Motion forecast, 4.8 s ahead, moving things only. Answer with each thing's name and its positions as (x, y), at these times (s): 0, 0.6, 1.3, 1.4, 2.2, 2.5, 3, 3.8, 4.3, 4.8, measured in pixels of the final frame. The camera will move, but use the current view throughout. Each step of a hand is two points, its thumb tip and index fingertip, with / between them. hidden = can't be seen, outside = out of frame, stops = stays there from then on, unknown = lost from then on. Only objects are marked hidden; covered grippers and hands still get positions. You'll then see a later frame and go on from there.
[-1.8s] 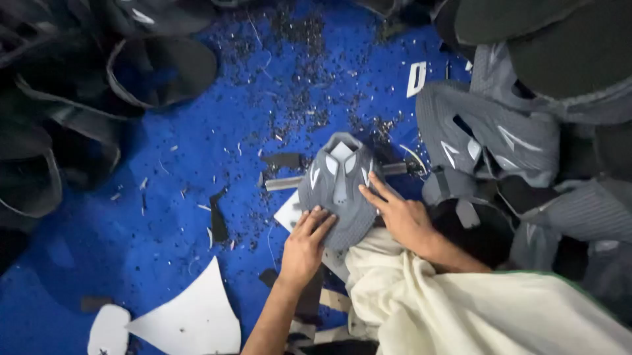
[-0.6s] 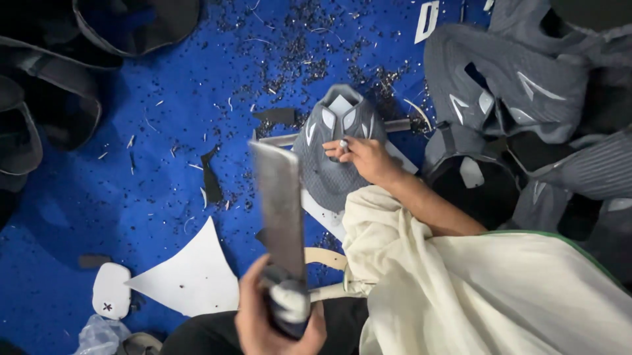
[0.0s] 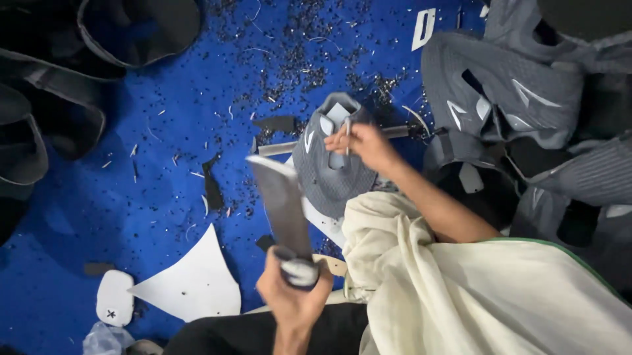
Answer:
flat metal bar with taped handle: (284, 219) (297, 196) (279, 307) (331, 181) (302, 195) (243, 229) (306, 205) (247, 330) (223, 304) (230, 212)
thin metal hole punch: (348, 136) (352, 128) (346, 120) (349, 117) (367, 98) (321, 149) (324, 141) (328, 128) (328, 113) (333, 98)
left hand: (323, 261)/(300, 260) (331, 242)/(308, 240) (324, 251)/(293, 246) (335, 226)/(317, 222) (331, 238)/(315, 229) (308, 267)/(284, 266) (324, 247)/(305, 238) (318, 270)/(277, 264) (313, 252)/(278, 243) (306, 246)/(276, 251)
right hand: (345, 133)/(341, 139) (347, 132)/(344, 138) (341, 122)/(339, 124) (346, 134)/(340, 134) (359, 103)/(353, 114) (315, 149)/(311, 152) (325, 161)/(312, 153) (325, 127)/(322, 130) (325, 116)/(321, 118) (329, 97)/(327, 102)

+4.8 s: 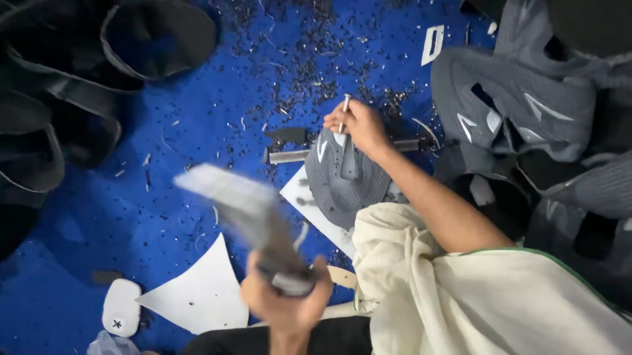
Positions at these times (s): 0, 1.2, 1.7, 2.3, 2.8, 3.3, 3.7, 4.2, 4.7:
gray knit shoe upper: (347, 173) (346, 131) (328, 240) outside hidden hidden hidden hidden hidden
gray knit shoe upper: (480, 193) hidden (474, 189) (438, 185) (326, 196) (353, 75) (348, 157) (339, 152) (339, 152)
flat metal bar with taped handle: (252, 225) hidden (307, 277) stops
thin metal hole punch: (344, 113) (413, 104) (435, 129) (473, 176) (427, 117) (393, 74) hidden hidden hidden
left hand: (321, 259)/(292, 264) (327, 131)/(302, 122) (310, 245)/(292, 227) (41, 318)/outside (305, 203)/(295, 215) (315, 103)/(330, 68) (326, 199)/(343, 180) (315, 185)/(297, 169) (304, 181)/(289, 165)
right hand: (340, 113)/(338, 117) (398, 105)/(394, 89) (478, 188)/(482, 158) (465, 170)/(436, 143) (355, 225)/(338, 213) (375, 86)/(371, 53) (390, 186)/(367, 163) (393, 155)/(405, 124) (410, 155)/(405, 141)

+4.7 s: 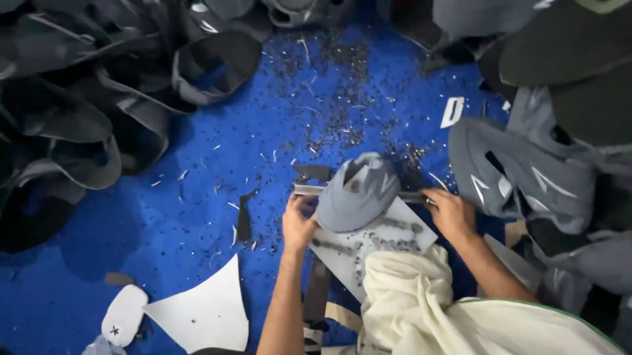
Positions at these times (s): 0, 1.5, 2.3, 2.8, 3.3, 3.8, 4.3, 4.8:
gray knit shoe upper: (357, 192) (357, 192) (375, 204) stops
flat metal bar with taped handle: (316, 301) (329, 296) (321, 348) (302, 265) (348, 246) (340, 299) (323, 338) (330, 239)
thin metal hole punch: hidden (395, 189) (376, 214) (380, 188) (388, 183) (379, 199) (381, 180) (383, 165)
left hand: (324, 213)/(312, 197) (339, 332)/(316, 290) (345, 320)/(341, 299) (356, 319)/(325, 314) (360, 290)/(344, 286) (370, 281)/(346, 260) (357, 315)/(330, 306) (360, 293)/(334, 289)
right hand: (426, 203)/(423, 190) (388, 193)/(385, 190) (372, 212)/(363, 202) (374, 187)/(373, 192) (379, 188)/(376, 193) (378, 195)/(374, 197) (376, 182)/(373, 186) (383, 157)/(377, 162)

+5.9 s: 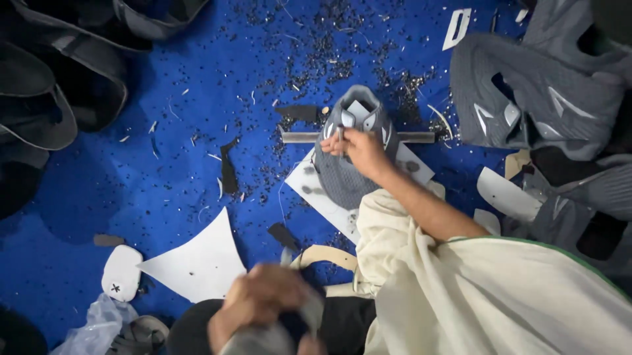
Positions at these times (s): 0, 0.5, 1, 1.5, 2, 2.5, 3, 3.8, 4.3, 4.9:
gray knit shoe upper: (533, 94) (533, 94) (533, 94) (533, 94) (533, 94) (533, 94) (534, 91) (334, 185) (350, 102) (350, 150)
flat metal bar with taped handle: (267, 335) (265, 325) (244, 226) (225, 216) (288, 190) (321, 183) (302, 263) stops
thin metal hole punch: (342, 141) (347, 126) (350, 116) (351, 112) (354, 95) (362, 101) hidden hidden hidden (385, 138)
left hand: (310, 322)/(272, 314) (322, 299)/(285, 282) (326, 244)/(291, 235) (334, 245)/(300, 231) (326, 234)/(304, 234) (333, 234)/(311, 215) (327, 172)/(301, 165) (312, 180)/(280, 146) (311, 130)/(332, 105) (347, 234)/(347, 206)
right hand: (338, 144)/(332, 145) (344, 123)/(339, 126) (346, 112)/(340, 116) (346, 105)/(340, 111) (352, 83)/(348, 92) (353, 107)/(348, 102) (439, 128)/(476, 86) (364, 190)/(345, 158) (390, 93)/(366, 69) (381, 146)/(375, 139)

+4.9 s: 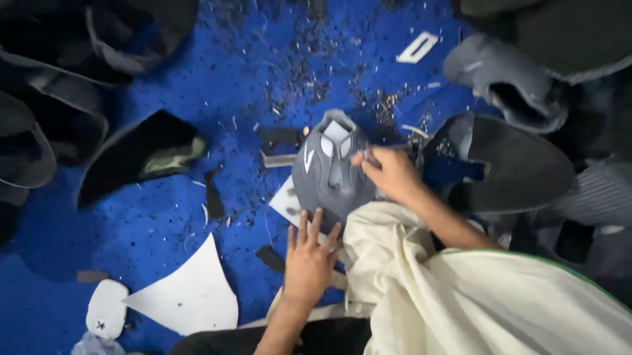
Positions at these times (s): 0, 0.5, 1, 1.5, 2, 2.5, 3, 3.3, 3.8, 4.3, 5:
flat metal bar with taped handle: (291, 288) (292, 289) (332, 214) outside (282, 218) (325, 203) (330, 198) (232, 221) (296, 211) (256, 353) (310, 202)
thin metal hole punch: (367, 156) (341, 162) (344, 158) (346, 155) (345, 151) (347, 141) (349, 130) (350, 123) (363, 108) (324, 160) hidden
left hand: (336, 252)/(334, 225) (311, 342)/(277, 299) (340, 259)/(318, 249) (280, 342)/(266, 330) (327, 268)/(295, 258) (340, 252)/(320, 237) (337, 244)/(316, 228) (316, 274)/(288, 272) (322, 255)/(303, 252) (307, 328)/(264, 319) (319, 251)/(301, 242)
right hand: (364, 164)/(358, 157) (337, 164)/(334, 165) (344, 182)/(327, 177) (341, 153)/(337, 159) (341, 149)/(336, 152) (351, 166)/(340, 158) (336, 158)/(327, 155) (347, 118)/(342, 123) (366, 99)/(356, 107) (319, 163)/(317, 165) (326, 174)/(320, 168)

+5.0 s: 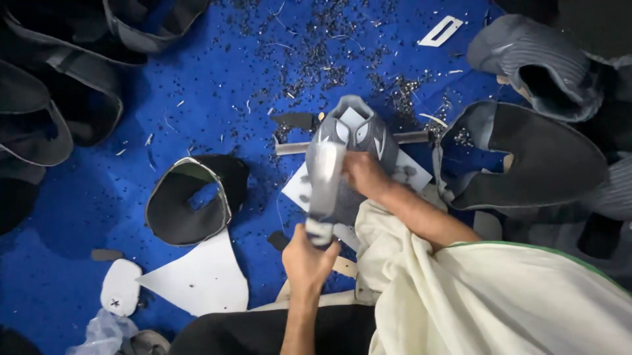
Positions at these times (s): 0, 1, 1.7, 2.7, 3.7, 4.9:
black and green shoe upper: (196, 199) (196, 199) (196, 199) (196, 199) (334, 203) (353, 160)
flat metal bar with taped handle: (324, 192) (326, 181) (312, 203) (313, 281) (313, 281) hidden
thin metal hole punch: hidden hidden (358, 118) (353, 211) (401, 183) (376, 140)
left hand: (331, 242)/(313, 233) (331, 229)/(312, 223) (330, 251)/(308, 233) (236, 209)/(211, 202) (297, 195)/(275, 182) (341, 254)/(348, 227)
right hand: (338, 165)/(332, 159) (338, 152)/(330, 144) (350, 117)/(347, 127) (349, 218)/(340, 222) (395, 202)/(380, 180) (372, 151)/(368, 147)

